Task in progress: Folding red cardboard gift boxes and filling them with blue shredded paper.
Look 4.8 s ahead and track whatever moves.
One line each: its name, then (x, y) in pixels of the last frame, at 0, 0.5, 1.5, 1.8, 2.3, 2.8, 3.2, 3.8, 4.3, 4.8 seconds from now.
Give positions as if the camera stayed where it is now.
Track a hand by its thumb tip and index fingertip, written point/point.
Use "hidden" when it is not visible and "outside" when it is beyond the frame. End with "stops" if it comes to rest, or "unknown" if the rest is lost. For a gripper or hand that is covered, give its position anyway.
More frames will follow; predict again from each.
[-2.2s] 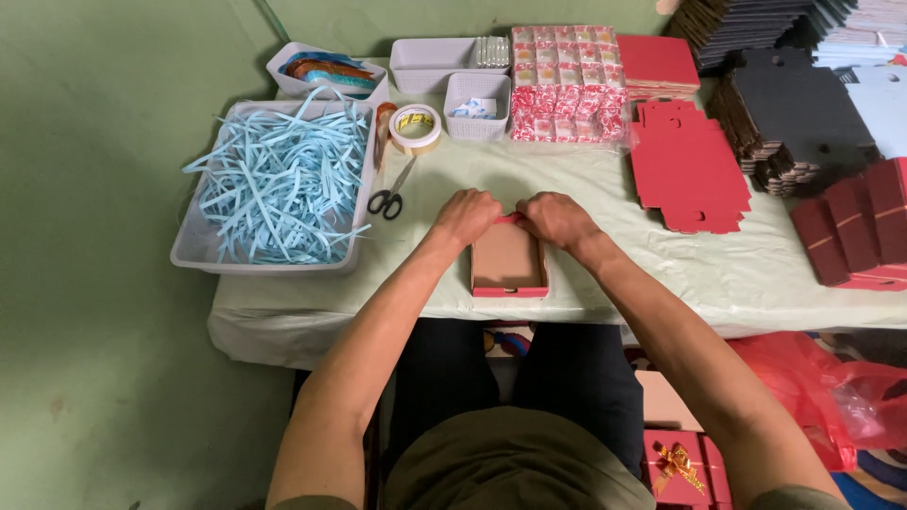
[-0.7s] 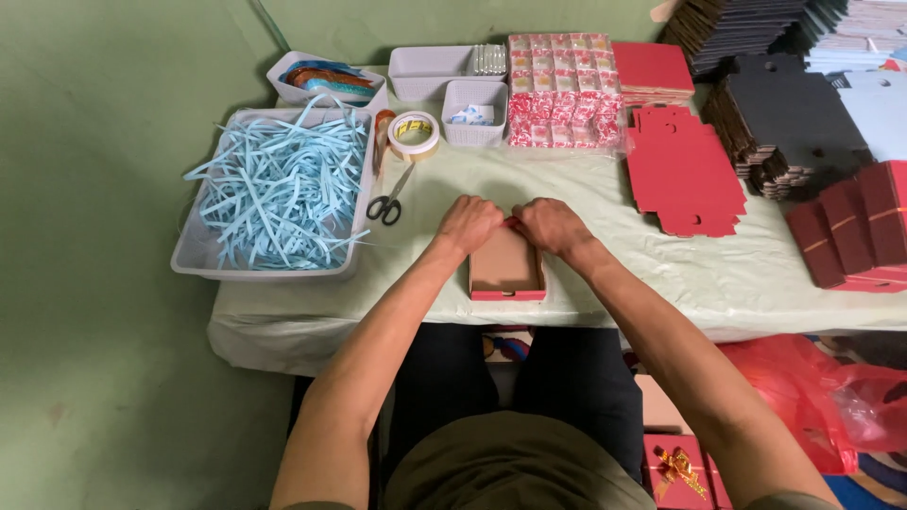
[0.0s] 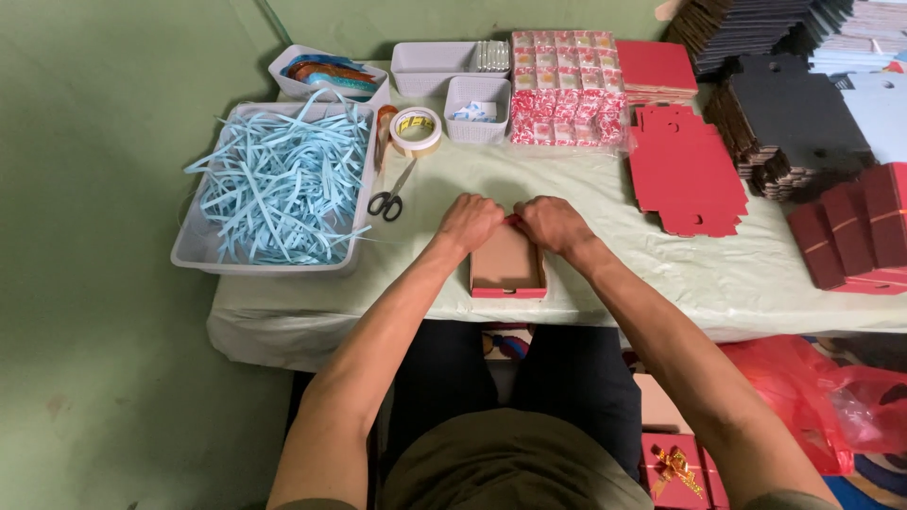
red cardboard box tray: (507, 261) (508, 260) (508, 258) (510, 256) (507, 254) (503, 252) (457, 229) (477, 214) (463, 215) (463, 215)
left hand: (492, 213)/(485, 224) (492, 214)/(485, 225) (474, 228)/(475, 225) (481, 229)/(467, 210) (474, 238)/(466, 216) (470, 234)/(465, 214) (430, 209)/(427, 195) (528, 239)/(520, 227) (499, 250)/(492, 253) (483, 279)/(472, 273)
right hand: (518, 225)/(523, 221) (518, 226)/(521, 221) (525, 228)/(533, 215) (525, 227)/(536, 213) (530, 226)/(535, 212) (528, 224)/(533, 211) (530, 228)/(530, 220) (696, 129)/(690, 132) (671, 71)/(696, 68) (667, 75)/(704, 65)

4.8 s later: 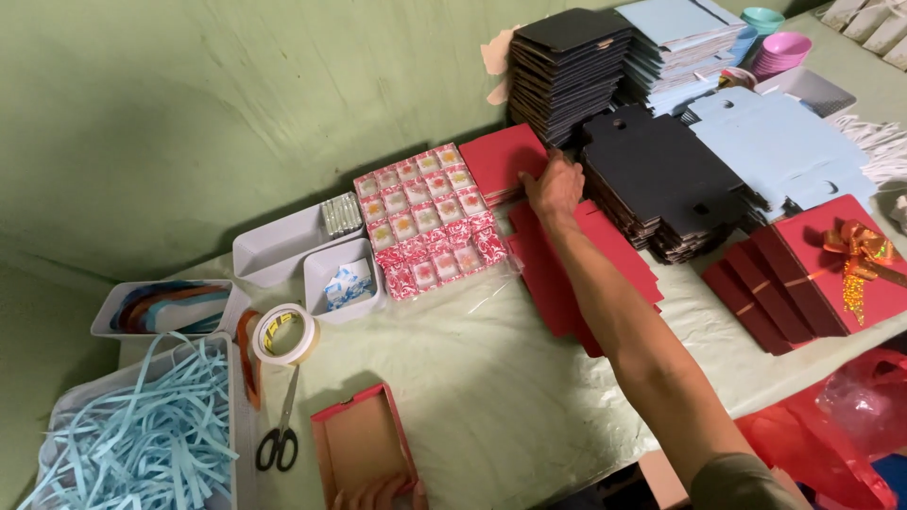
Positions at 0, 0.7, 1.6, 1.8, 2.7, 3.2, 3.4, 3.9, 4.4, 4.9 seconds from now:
bunch of flat red cardboard sleeves: (506, 163) (510, 167) (512, 169) (513, 169) (505, 165) (505, 161) (505, 167) (503, 173) (491, 170) (487, 167)
left hand: (420, 488)/(406, 481) (419, 488)/(408, 485) (416, 488)/(405, 487) (413, 484)/(405, 488) (420, 488)/(384, 473) (490, 235)/(464, 208) (487, 211)/(474, 187) (476, 193)/(481, 186) (485, 187)/(484, 178) (485, 186)/(481, 177)
right hand: (521, 175)/(551, 154) (523, 174)/(556, 161) (556, 162)/(553, 156) (559, 163)/(554, 158) (557, 169)/(554, 163) (557, 172)/(555, 166) (554, 177)/(553, 168) (548, 185)/(546, 176) (506, 181)/(537, 169) (496, 204)/(525, 163)

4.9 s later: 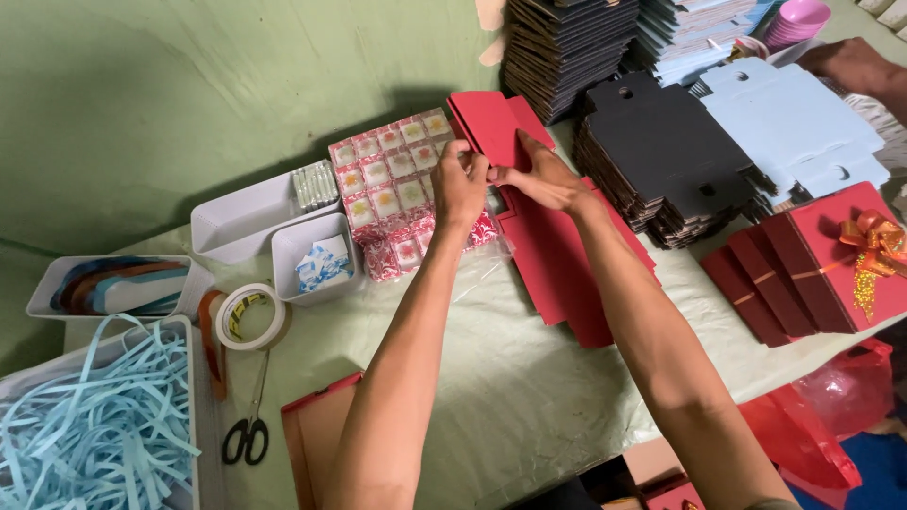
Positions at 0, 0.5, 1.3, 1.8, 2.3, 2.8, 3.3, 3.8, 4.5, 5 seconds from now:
red cardboard box sleeve: (486, 130) (477, 129) (478, 125) (476, 127) (478, 128) (505, 114) (572, 106) (584, 125) (531, 300) (465, 479)
bunch of flat red cardboard sleeves: (479, 135) (468, 131) (471, 127) (469, 128) (470, 130) (469, 145) (491, 142) (495, 125) (505, 160) (505, 160)
left hand: (477, 157)/(473, 146) (482, 154)/(474, 146) (485, 150)/(479, 145) (485, 155)/(480, 149) (483, 158)/(479, 153) (456, 168)/(459, 161) (461, 153)/(465, 151) (482, 146)/(486, 141) (557, 401)/(495, 251) outside/(417, 417)
right hand: (489, 178)/(521, 132) (489, 168)/(495, 145) (499, 173)/(503, 160) (501, 173)/(501, 161) (504, 168)/(503, 165) (529, 136)/(535, 155) (611, 123)/(609, 155) (624, 139)/(625, 176) (575, 285)/(553, 316) (502, 494)/(488, 405)

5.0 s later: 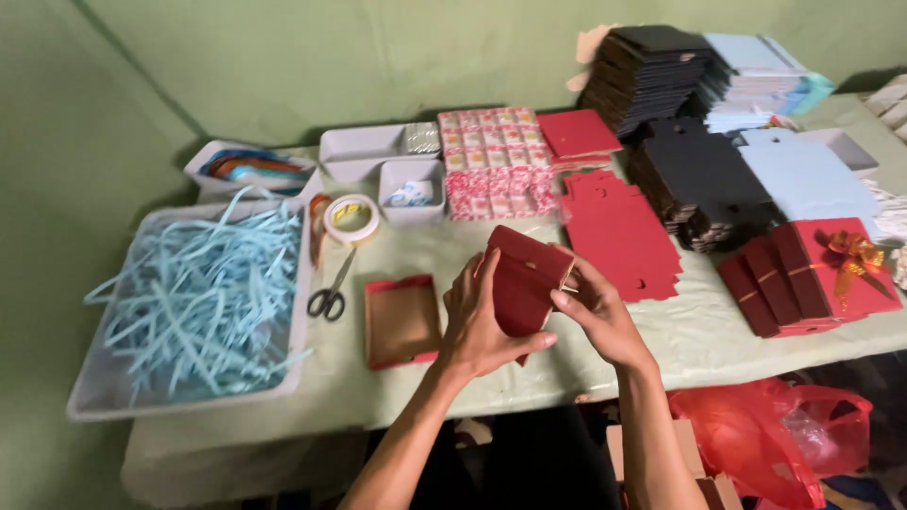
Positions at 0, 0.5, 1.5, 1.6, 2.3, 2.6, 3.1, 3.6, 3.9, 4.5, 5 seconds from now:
red cardboard box sleeve: (524, 286) (503, 335) (493, 340) (494, 337) (493, 337) (493, 339) (494, 339) (495, 339) (495, 342) stops
left hand: (555, 344)/(497, 248) (535, 353)/(485, 292) (512, 342)/(482, 279) (513, 340)/(484, 278) (506, 341)/(484, 280) (505, 340)/(482, 279) (513, 344)/(490, 278) (506, 344)/(487, 279) (506, 346)/(485, 281) (500, 346)/(480, 289) (496, 341)/(476, 288)
right hand: (551, 293)/(550, 245) (506, 315)/(509, 275) (490, 306)/(489, 280) (493, 306)/(491, 278) (494, 306)/(490, 278) (496, 305)/(491, 279) (493, 310)/(485, 277) (494, 307)/(487, 299) (495, 314)/(496, 316) (498, 328)/(509, 333) (494, 330)/(509, 336)

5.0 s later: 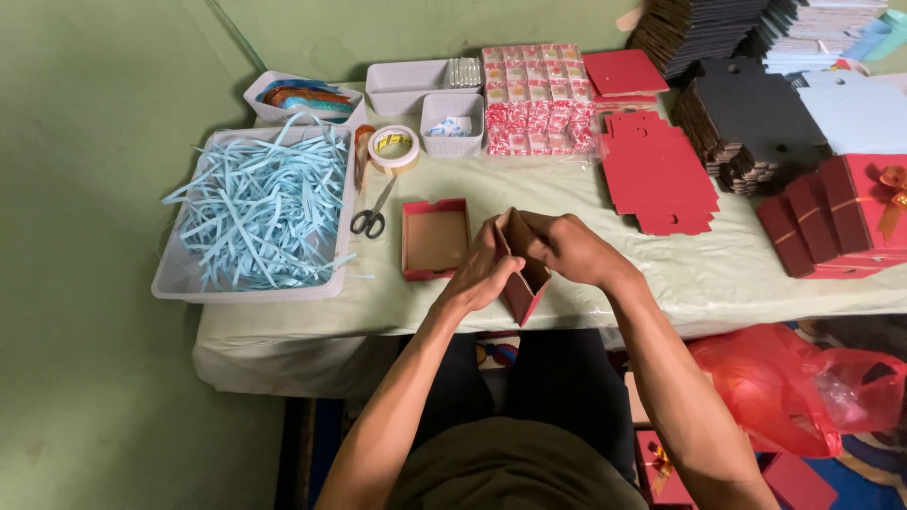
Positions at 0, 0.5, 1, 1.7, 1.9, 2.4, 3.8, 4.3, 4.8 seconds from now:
red cardboard box sleeve: (522, 268) (518, 267) (519, 266) (525, 264) (529, 263) (533, 259) (538, 277) (537, 275) (531, 271)
left hand: (527, 260)/(509, 215) (522, 262)/(505, 218) (520, 262)/(496, 227) (525, 249)/(491, 230) (528, 248)/(498, 245) (509, 241)/(497, 230) (535, 323)/(549, 229) (534, 314)/(540, 232) (528, 309)/(533, 228)
right hand: (526, 249)/(540, 256) (517, 338)/(538, 257) (516, 322)/(528, 311) (532, 289)/(539, 286) (532, 277)/(537, 278) (542, 272)/(572, 235) (578, 273)/(558, 237) (560, 268)/(569, 234) (556, 248)/(552, 261)

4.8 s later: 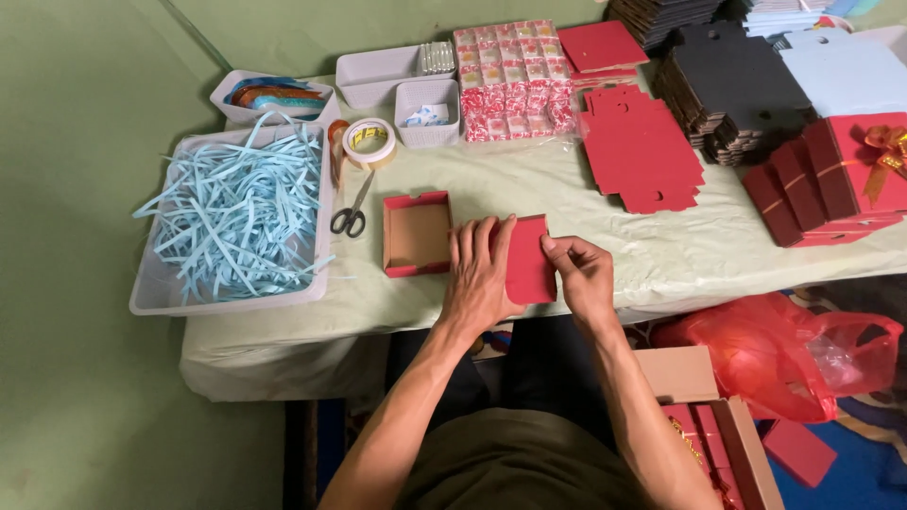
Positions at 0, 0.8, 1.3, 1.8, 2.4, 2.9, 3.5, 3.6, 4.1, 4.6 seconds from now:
red cardboard box tray: (418, 234) (418, 234) (463, 250) (523, 240) (523, 235) (517, 244) (518, 251) stops
red cardboard box sleeve: (513, 261) (405, 269) (375, 270) (422, 253) (431, 240) (436, 246) stops
left hand: (514, 299)/(512, 217) (424, 319)/(385, 229) (396, 319)/(359, 228) (432, 306)/(424, 215) (451, 291)/(435, 202) (452, 297)/(444, 207) (452, 303)/(447, 212) stops
right hand: (536, 237)/(533, 249) (467, 242)/(482, 233) (497, 235)/(496, 227) (509, 260)/(533, 198) (491, 278)/(505, 199) (493, 288)/(491, 214) (492, 292)/(489, 219) (491, 294)/(489, 222) stops

